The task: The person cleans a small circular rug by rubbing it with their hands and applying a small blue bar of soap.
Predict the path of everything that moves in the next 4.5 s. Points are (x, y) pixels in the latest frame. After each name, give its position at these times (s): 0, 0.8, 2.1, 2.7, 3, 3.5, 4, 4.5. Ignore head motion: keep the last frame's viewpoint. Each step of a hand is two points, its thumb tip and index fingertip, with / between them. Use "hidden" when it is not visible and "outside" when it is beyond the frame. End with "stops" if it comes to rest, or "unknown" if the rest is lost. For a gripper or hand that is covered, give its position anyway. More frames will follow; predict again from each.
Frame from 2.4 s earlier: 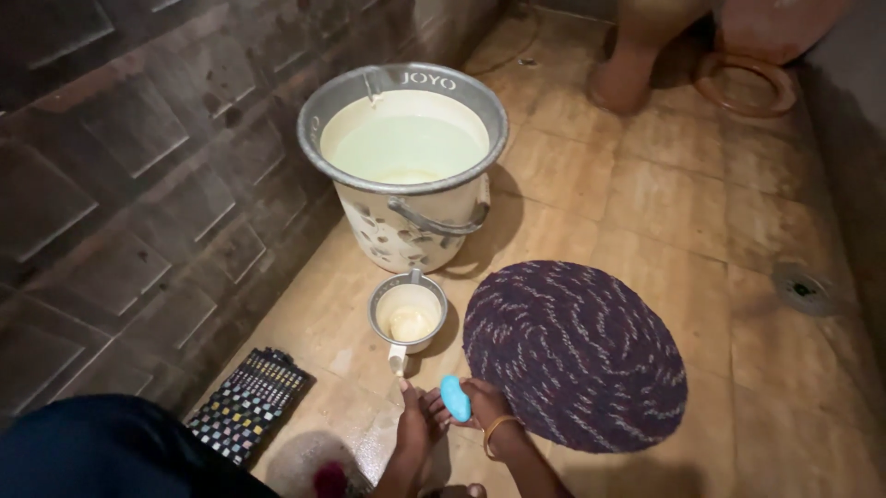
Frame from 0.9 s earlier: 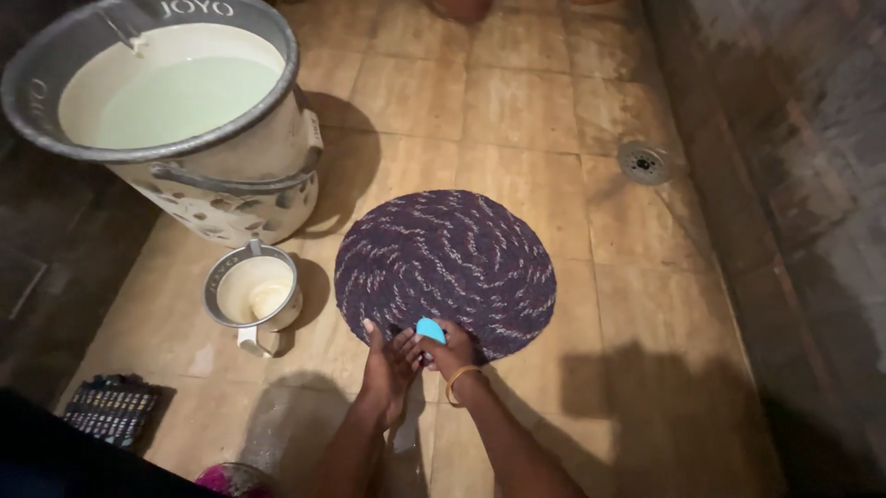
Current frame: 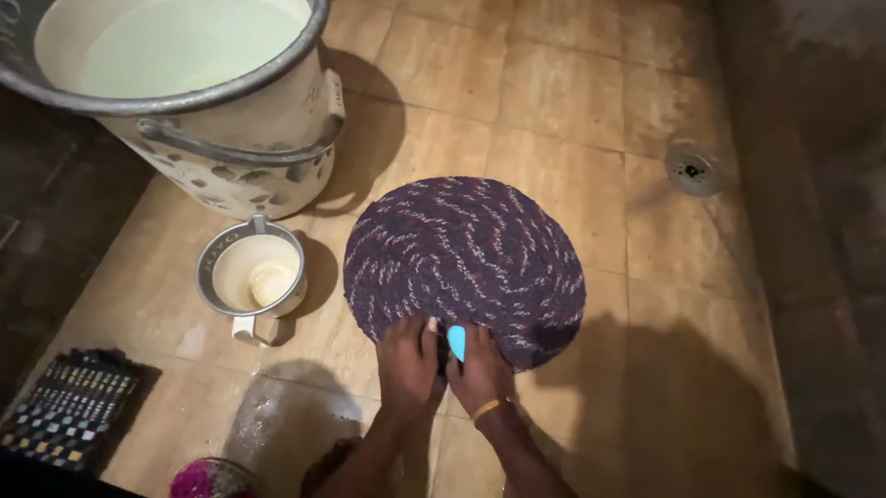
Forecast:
small blue soap bar: (457, 342) (471, 325) (490, 331) hidden hidden hidden hidden hidden
left hand: (428, 326)/(429, 325) (438, 335)/(429, 294) (439, 339)/(432, 299) (440, 335)/(433, 297) (446, 322)/(434, 282) (443, 297)/(434, 259) stops
right hand: (452, 357)/(461, 324) (461, 332)/(467, 298) (483, 356)/(484, 313) (493, 320)/(487, 286) (504, 329)/(503, 295) (481, 324)/(474, 290) (526, 315)/(524, 282) (502, 336)/(504, 304)

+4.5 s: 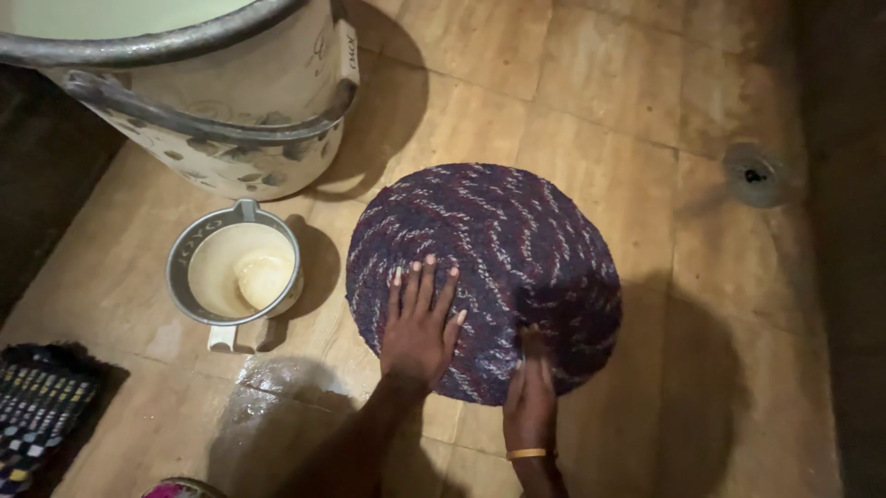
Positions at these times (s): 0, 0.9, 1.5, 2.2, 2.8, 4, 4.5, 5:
small blue soap bar: hidden (550, 363) hidden hidden (466, 308) hidden (467, 319) hidden
left hand: (460, 314)/(451, 267) (461, 315)/(454, 268) (461, 314)/(453, 266) (443, 343)/(440, 296) (439, 353)/(432, 303) (381, 362)/(365, 316) stops
right hand: (525, 364)/(530, 328) (547, 365)/(559, 330) (551, 325)/(554, 285) (476, 351)/(473, 315) (471, 323)/(467, 288) (416, 330)/(393, 294) (468, 320)/(466, 289) (424, 364)/(412, 334)

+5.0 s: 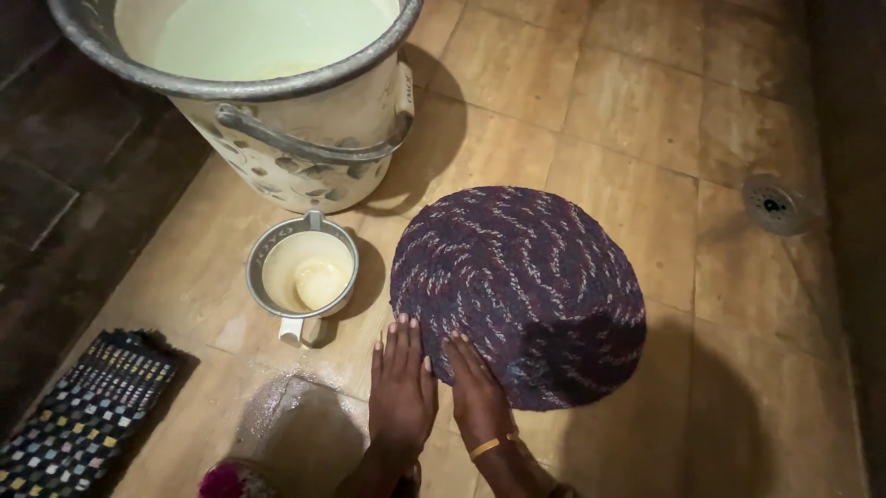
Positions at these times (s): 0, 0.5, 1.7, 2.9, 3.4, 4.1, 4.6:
left hand: (426, 369)/(411, 324) (417, 360)/(402, 320) (472, 315)/(462, 275) (492, 341)/(473, 298) (501, 306)/(493, 263) (478, 333)/(462, 288) (480, 343)/(464, 298)
right hand: (462, 371)/(452, 343) (430, 346)/(414, 312) (501, 346)/(491, 310) (543, 366)/(541, 337) (602, 325)/(599, 300) (574, 383)/(574, 350) (570, 352)/(569, 322)

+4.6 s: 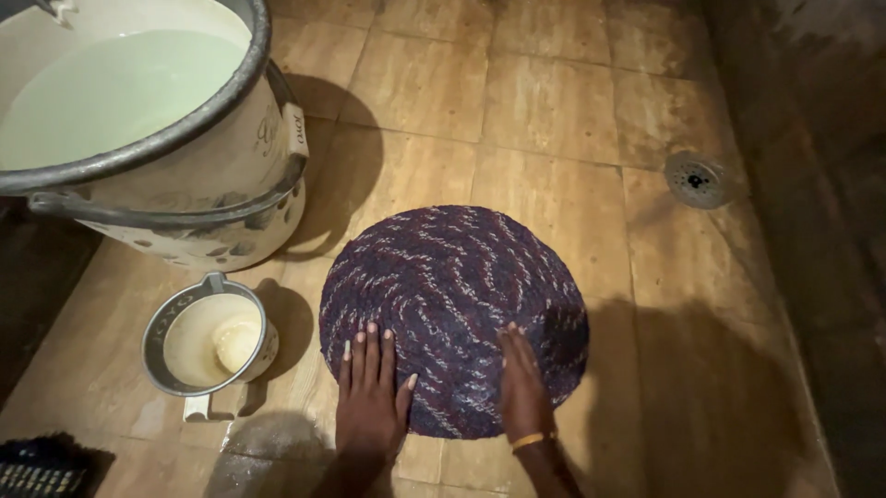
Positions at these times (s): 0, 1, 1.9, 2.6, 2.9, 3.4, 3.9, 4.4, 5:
left hand: (408, 377)/(383, 333) (403, 361)/(376, 320) (398, 422)/(388, 378) (396, 328)/(389, 289) (395, 323)/(381, 283) (394, 376)/(377, 334) (379, 368)/(364, 328) (363, 317)/(345, 279) (371, 381)/(352, 339)
right hand: (506, 363)/(501, 333) (520, 356)/(517, 321) (412, 417)/(402, 381) (457, 319)/(455, 295) (472, 324)/(462, 299) (438, 374)/(424, 339) (388, 363)/(378, 328) (447, 300)/(433, 278) (426, 361)/(415, 333)

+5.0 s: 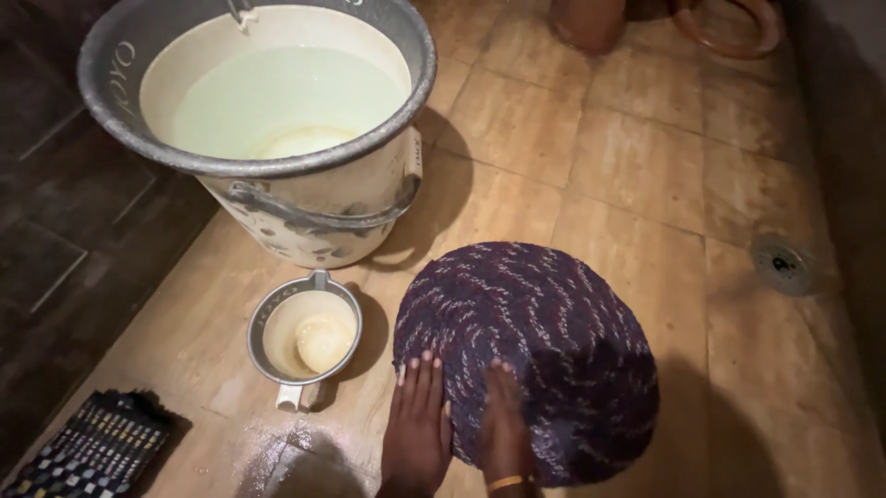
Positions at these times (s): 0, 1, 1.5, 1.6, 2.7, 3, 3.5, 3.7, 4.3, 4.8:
left hand: (445, 405)/(434, 360) (442, 313)/(434, 278) (446, 347)/(430, 304) (454, 361)/(434, 315) (481, 346)/(470, 304) (478, 366)/(463, 319) (509, 386)/(507, 342) (518, 371)/(515, 329) (501, 348)/(494, 306) (482, 399)/(468, 350)
right hand: (496, 397)/(489, 367) (488, 317)/(478, 291) (548, 372)/(544, 341) (547, 375)/(541, 345) (597, 364)/(589, 332) (608, 385)/(603, 353) (591, 386)/(584, 355) (593, 372)/(582, 338) (654, 376)/(647, 349) (649, 411)/(648, 375)

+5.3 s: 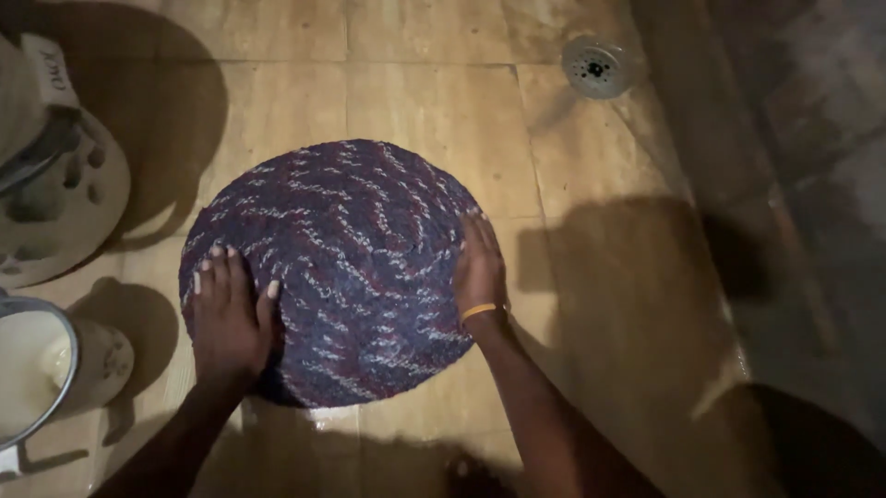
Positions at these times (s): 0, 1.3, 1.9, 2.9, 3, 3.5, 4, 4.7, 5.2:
left hand: (271, 288)/(229, 250) (298, 334)/(277, 286) (304, 241)/(282, 201) (315, 309)/(303, 265) (315, 308)/(302, 266) (288, 257)/(272, 219) (294, 263)/(278, 221) (295, 310)/(278, 267) (293, 284)/(274, 242)
right hand: (471, 245)/(466, 213) (409, 272)/(390, 240) (411, 202)/(402, 171) (350, 278)/(327, 244) (359, 278)/(334, 245) (395, 214)/(381, 185) (314, 237)/(287, 205) (345, 288)/(311, 255) (373, 218)/(354, 186)

